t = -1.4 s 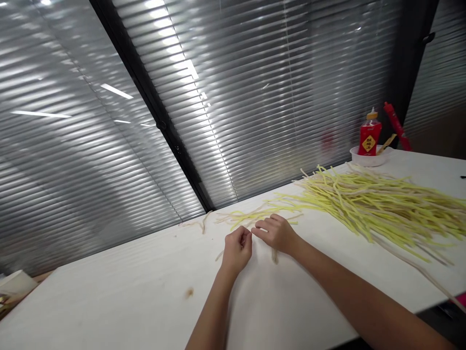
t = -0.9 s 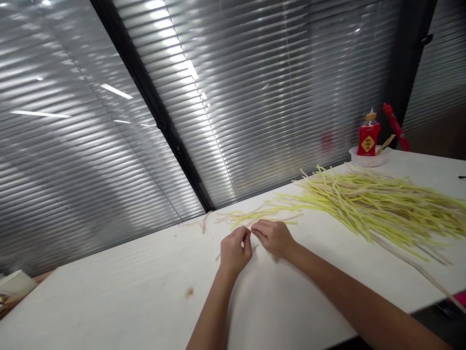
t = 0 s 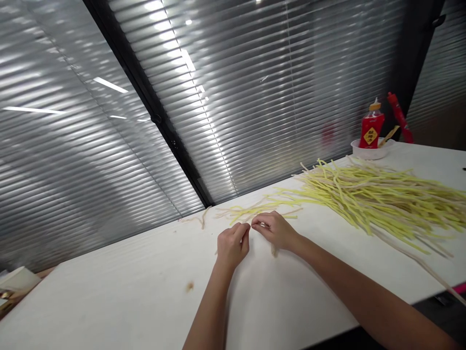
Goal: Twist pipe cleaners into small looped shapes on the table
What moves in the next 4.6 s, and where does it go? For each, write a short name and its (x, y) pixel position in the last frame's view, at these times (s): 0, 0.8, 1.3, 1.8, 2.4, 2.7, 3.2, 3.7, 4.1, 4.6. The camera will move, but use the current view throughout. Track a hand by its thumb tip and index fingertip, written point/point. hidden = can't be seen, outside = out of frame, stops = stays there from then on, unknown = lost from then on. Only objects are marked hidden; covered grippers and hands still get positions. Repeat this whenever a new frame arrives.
beige pipe cleaner: (250, 225) (248, 219) (248, 219) (237, 233) (243, 235) stops
left hand: (246, 231)/(252, 230) (241, 229)/(246, 223) (239, 226)/(243, 221) (213, 217)/(213, 220) (229, 219)/(229, 219) (234, 220)/(234, 220) (235, 218)/(235, 219) stops
right hand: (254, 225)/(253, 229) (258, 217)/(254, 218) (261, 215)/(255, 208) (256, 215)/(258, 222) (249, 240)/(243, 230) (248, 241)/(242, 235) (248, 240)/(245, 240) stops

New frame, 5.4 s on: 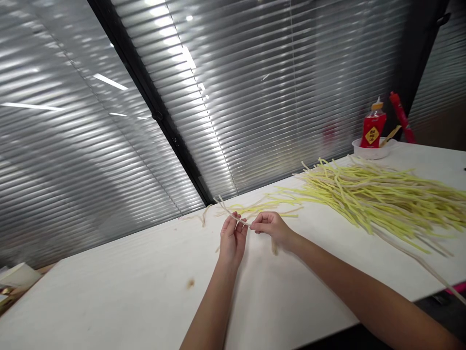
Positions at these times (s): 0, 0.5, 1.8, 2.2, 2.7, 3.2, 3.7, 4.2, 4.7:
beige pipe cleaner: (236, 217) (238, 216) (241, 221) (243, 223) (252, 234) (247, 225) stops
left hand: (236, 216)/(235, 214) (237, 217)/(237, 213) (233, 216)/(232, 214) (234, 216)/(235, 216) (245, 218)/(246, 219) (249, 220)/(252, 219) (244, 217)/(252, 214) (249, 217)/(254, 215) (249, 219)/(255, 218)
right hand: (251, 227)/(255, 227) (255, 223)/(260, 225) (253, 225)/(252, 231) (249, 237)/(247, 222) (253, 231)/(243, 226) (249, 235)/(249, 232) (249, 231)/(254, 234) stops

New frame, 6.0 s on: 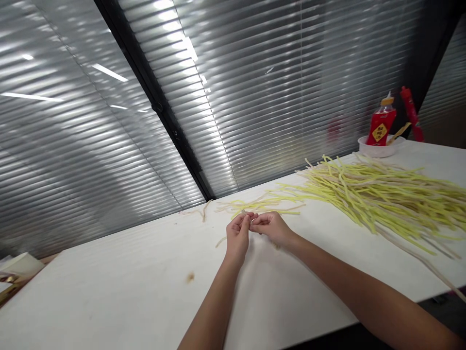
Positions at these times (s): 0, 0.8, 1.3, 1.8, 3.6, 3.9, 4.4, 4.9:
beige pipe cleaner: (249, 222) (247, 228) (254, 233) (254, 235) (13, 325) (13, 325) hidden hidden
folded beige pipe cleaner: (277, 246) (277, 241) (258, 228) (256, 235) (11, 328) (11, 328) hidden hidden
beige pipe cleaner: (221, 241) (221, 241) (221, 241) (221, 241) (221, 241) (246, 215) (249, 210) (239, 213)
left hand: (251, 215)/(254, 215) (242, 217)/(248, 218) (252, 221)/(260, 223) (261, 230)/(261, 224) unknown
right hand: (249, 227)/(251, 229) (272, 230)/(276, 224) (260, 221)/(256, 213) (260, 214)/(253, 211) (264, 216)/(261, 215) (277, 210)/(273, 208) (281, 206)/(279, 208) (260, 204)/(256, 202)

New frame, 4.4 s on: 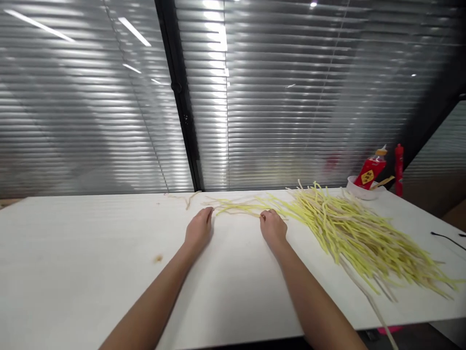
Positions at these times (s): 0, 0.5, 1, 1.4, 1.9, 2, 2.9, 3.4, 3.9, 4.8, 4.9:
beige pipe cleaner: (237, 212) (241, 208) (243, 210) (240, 218) (224, 215) (224, 215) (222, 217) (223, 219) (223, 220) (224, 239) (224, 240)
left hand: (212, 213)/(215, 210) (230, 221)/(234, 218) (226, 219)/(226, 216) (219, 216)/(216, 213) (213, 212)/(213, 209) (212, 212)/(213, 209) (212, 210)/(210, 214) (213, 211)/(210, 215) (214, 211)/(211, 216) (225, 217)/(221, 223) (225, 218)/(221, 223)
right hand: (264, 216)/(261, 218) (246, 208)/(242, 206) (248, 210)/(242, 213) (244, 216)/(241, 220) (236, 223)/(243, 228) (236, 223)/(243, 228) (234, 222)/(235, 214) (232, 231)/(231, 225) (234, 228)/(232, 231) (232, 238)/(222, 240) (232, 239)/(223, 241)

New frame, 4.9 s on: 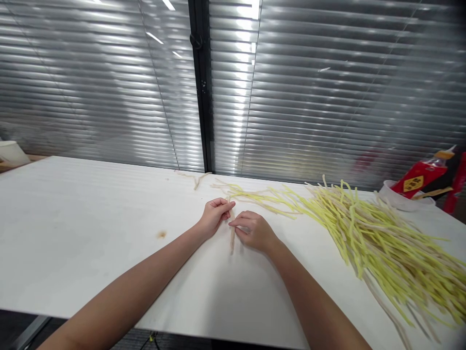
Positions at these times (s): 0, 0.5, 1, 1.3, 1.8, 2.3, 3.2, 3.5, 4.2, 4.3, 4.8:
beige pipe cleaner: (232, 229) (232, 230) (233, 225) (233, 218) (236, 209) (238, 211) (238, 209) stops
left hand: (234, 203)/(229, 209) (235, 203)/(234, 206) (235, 203)/(237, 206) (233, 202)/(236, 206) (234, 205)/(237, 203) (236, 207)/(239, 205) (235, 204)/(235, 204) stops
right hand: (239, 227)/(229, 227) (238, 231)/(232, 229) (235, 228)/(234, 225) (235, 221)/(238, 221) (237, 218)/(242, 222) (238, 219)/(245, 223) (239, 214)/(240, 207) (240, 214)/(237, 209) (240, 215)/(235, 215) (240, 215)/(236, 214) (256, 207)/(253, 198)

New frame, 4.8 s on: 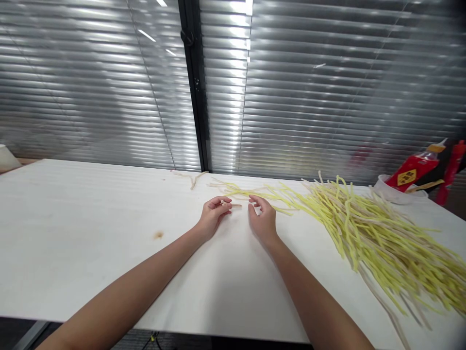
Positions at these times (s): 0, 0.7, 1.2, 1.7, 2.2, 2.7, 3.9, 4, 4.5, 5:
beige pipe cleaner: (233, 205) (237, 229) stops
beige pipe cleaner: (245, 200) (245, 200) (246, 201) (244, 200) (241, 201) (242, 195) (238, 186) (237, 185) (234, 183) (242, 177)
left hand: (233, 205)/(230, 202) (234, 205)/(232, 201) (233, 203)/(230, 193) (228, 201)/(223, 189) (226, 200)/(220, 188) (225, 197)/(221, 199) (221, 195)/(220, 192) (220, 195)/(219, 194) (215, 193)/(216, 194) (229, 200)/(231, 200)
right hand: (252, 205)/(249, 196) (255, 209)/(253, 204) (253, 203)/(249, 203) (253, 205)/(248, 204) (251, 207)/(246, 205) (259, 199)/(257, 196) (261, 198)/(258, 196) (262, 197)/(258, 196) (259, 198)/(256, 198) (261, 200)/(256, 200)

